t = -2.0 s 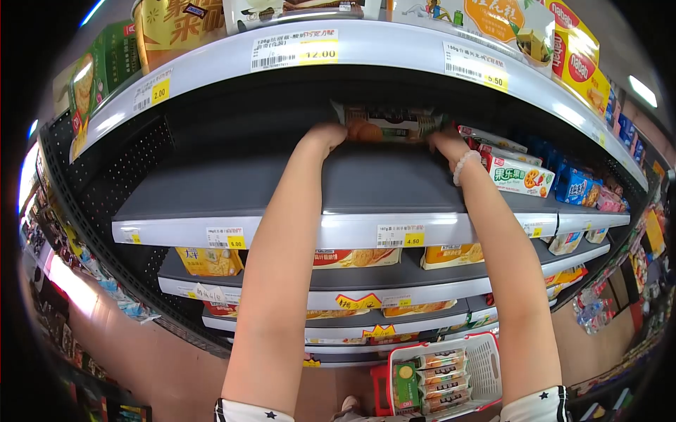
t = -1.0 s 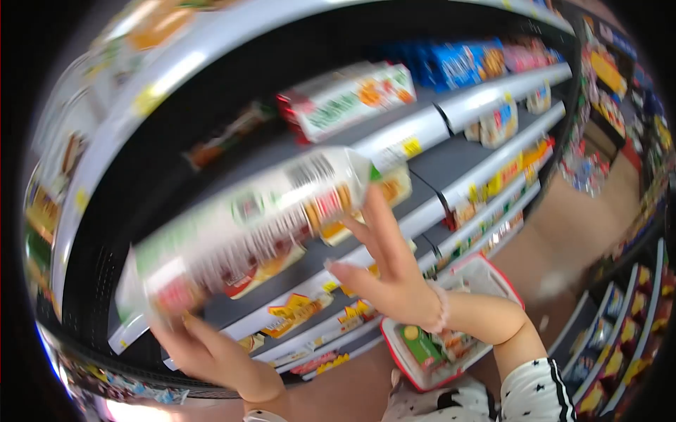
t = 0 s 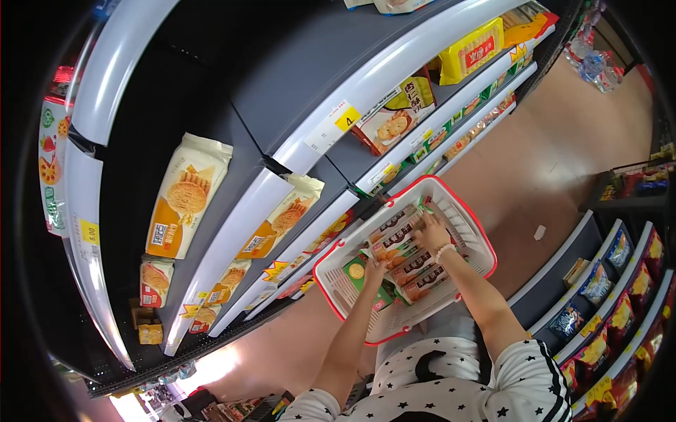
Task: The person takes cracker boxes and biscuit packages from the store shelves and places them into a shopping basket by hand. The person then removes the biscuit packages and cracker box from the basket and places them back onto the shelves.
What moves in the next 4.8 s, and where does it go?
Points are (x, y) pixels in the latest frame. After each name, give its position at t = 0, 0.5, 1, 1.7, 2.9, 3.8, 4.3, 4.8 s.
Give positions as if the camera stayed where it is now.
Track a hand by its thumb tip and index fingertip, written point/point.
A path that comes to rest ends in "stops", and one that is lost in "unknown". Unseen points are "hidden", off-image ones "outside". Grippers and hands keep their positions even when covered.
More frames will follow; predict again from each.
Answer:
white and brown biscuit package: (73, 202) (73, 202) (73, 202) (73, 199) (243, 374) (413, 258) (403, 277) (401, 278)
white and red fruit cracker pack: (55, 164) (55, 164) (55, 164) (55, 164) (55, 164) (55, 164) (55, 164) (49, 200)
left hand: (384, 258)/(375, 259) (346, 303)/(345, 294) (79, 342)/(76, 337) (81, 277)/(80, 276) (248, 377)/(209, 365) (390, 276)/(383, 265) (372, 305)/(361, 292) unknown
right hand: (417, 234)/(425, 209) (435, 264)/(441, 246) (154, 373)/(141, 370) (78, 192)/(61, 172) (296, 393)/(254, 377) (432, 259)/(428, 231) (427, 263)/(425, 244) unknown

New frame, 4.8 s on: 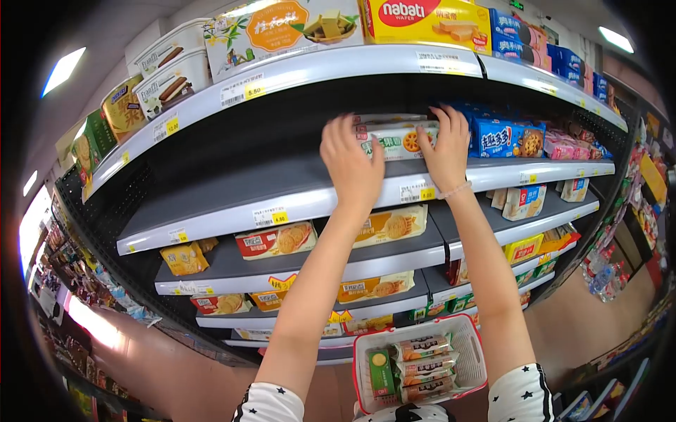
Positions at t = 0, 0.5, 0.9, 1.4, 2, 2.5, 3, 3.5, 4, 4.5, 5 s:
white and red fruit cracker pack: (397, 142) (397, 144) (390, 133) (408, 316) (385, 370) (379, 372) (373, 364) stops
white and red fruit cracker pack: (394, 128) (394, 128) (394, 128) (394, 128) (394, 128) (394, 128) (394, 128) (395, 137) (397, 138) (409, 259) (382, 370)
left hand: (375, 137)/(351, 117) (375, 136)/(338, 134) (374, 136)/(332, 120) (390, 338)/(359, 327) (388, 391)/(385, 389) (393, 400)/(392, 399) (363, 185)/(355, 167) (376, 150)/(338, 137) (384, 157)/(356, 142) (396, 318)/(351, 282) (392, 391)/(391, 389)
right hand: (423, 129)/(437, 112) (429, 127)/(451, 134) (435, 126)/(451, 116) (444, 322)/(450, 299) (387, 352)/(382, 339) (379, 356)/(375, 343) (439, 174)/(443, 159) (415, 143)/(445, 126) (420, 134)/(421, 133) (450, 276)/(470, 235) (371, 358)/(370, 348)

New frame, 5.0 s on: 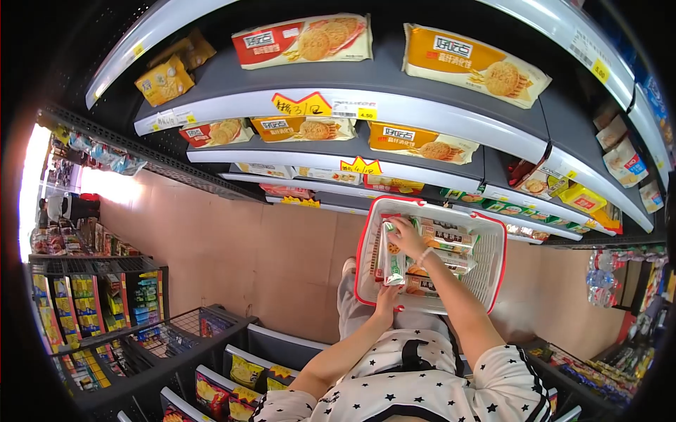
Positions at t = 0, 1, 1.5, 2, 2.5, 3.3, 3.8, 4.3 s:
white and red fruit cracker pack: hidden hidden outside outside (505, 159) (431, 280) (439, 283) (439, 283)
left hand: (396, 285)/(395, 279) (563, 137)/(567, 122) outside outside unknown
right hand: (388, 234)/(389, 220) (615, 179)/(615, 168) unknown

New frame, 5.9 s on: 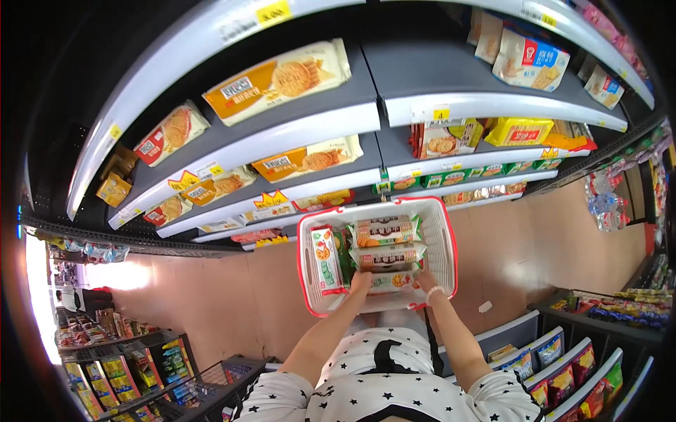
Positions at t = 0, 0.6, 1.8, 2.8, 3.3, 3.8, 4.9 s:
white and red fruit cracker pack: (326, 258) (326, 258) (326, 258) (326, 260) (304, 247) outside outside
white and red fruit cracker pack: (392, 281) (214, 107) outside stops
left hand: (371, 277)/(369, 276) (190, 201)/(120, 179) (234, 211)/(221, 204) (323, 283)/(328, 281) (287, 275)/(272, 254) outside/(123, 7) (341, 291)/(344, 289)
right hand: (413, 281)/(413, 278) (270, 125)/(314, 27) (262, 54)/(249, 29) (314, 232)/(321, 227) (324, 252)/(334, 226) outside (325, 228)/(319, 219)

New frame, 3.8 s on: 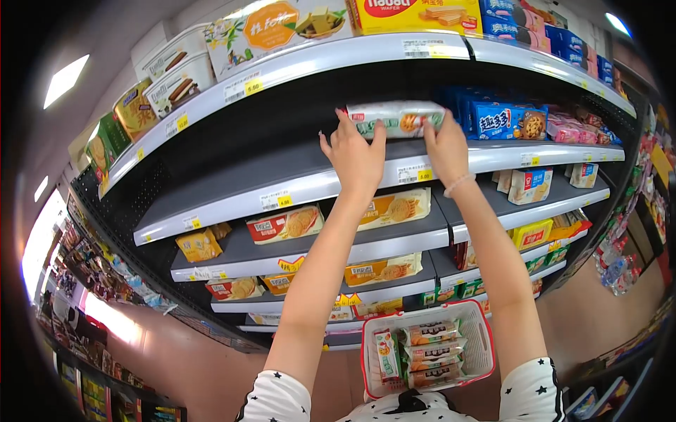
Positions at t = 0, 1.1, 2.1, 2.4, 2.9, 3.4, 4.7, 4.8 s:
white and brown biscuit package: (434, 353) (434, 353) (434, 353) (434, 353) (434, 353) (434, 353) (336, 338) (305, 316)
white and red fruit cracker pack: (387, 354) (387, 354) (413, 213) (404, 123) (399, 134) (384, 139) stops
left hand: (379, 127)/(335, 116) (396, 378)/(398, 378) (398, 259)/(359, 236) (387, 144)/(354, 133) (381, 140)/(345, 132) (413, 325)/(409, 310) (311, 349)/(313, 340) (275, 331)/(277, 322)
right hand: (429, 123)/(443, 112) (394, 322)/(389, 315) (443, 228)/(473, 198) (435, 131)/(460, 115) (432, 140)/(451, 128) (459, 320)/(469, 312) (360, 340)/(377, 331) (320, 324)/(334, 310)

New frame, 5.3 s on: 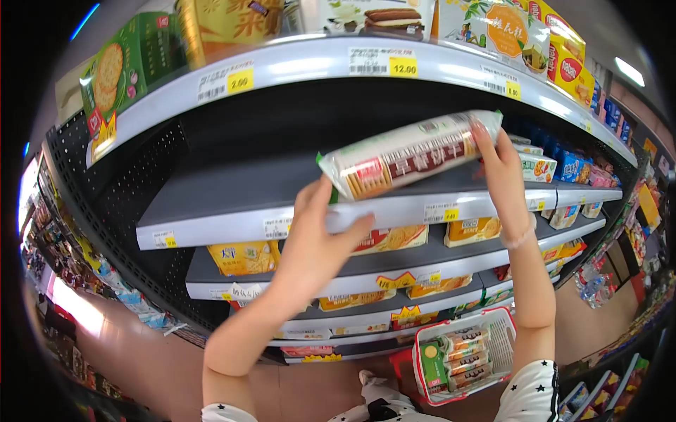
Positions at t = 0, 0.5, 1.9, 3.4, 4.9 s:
white and brown biscuit package: (465, 341) (465, 341) (465, 341) (474, 342) (405, 120)
white and brown biscuit package: (410, 154) (393, 123) hidden (370, 109) hidden
left hand: (367, 217)/(345, 174) (376, 87)/(374, 93) outside/(309, 415) (471, 349)/(456, 344) (383, 141)/(383, 135)
right hand: (475, 129)/(472, 134) (420, 97)/(420, 87) (489, 354)/(484, 355) (500, 342)/(505, 337) (436, 121)/(435, 112)

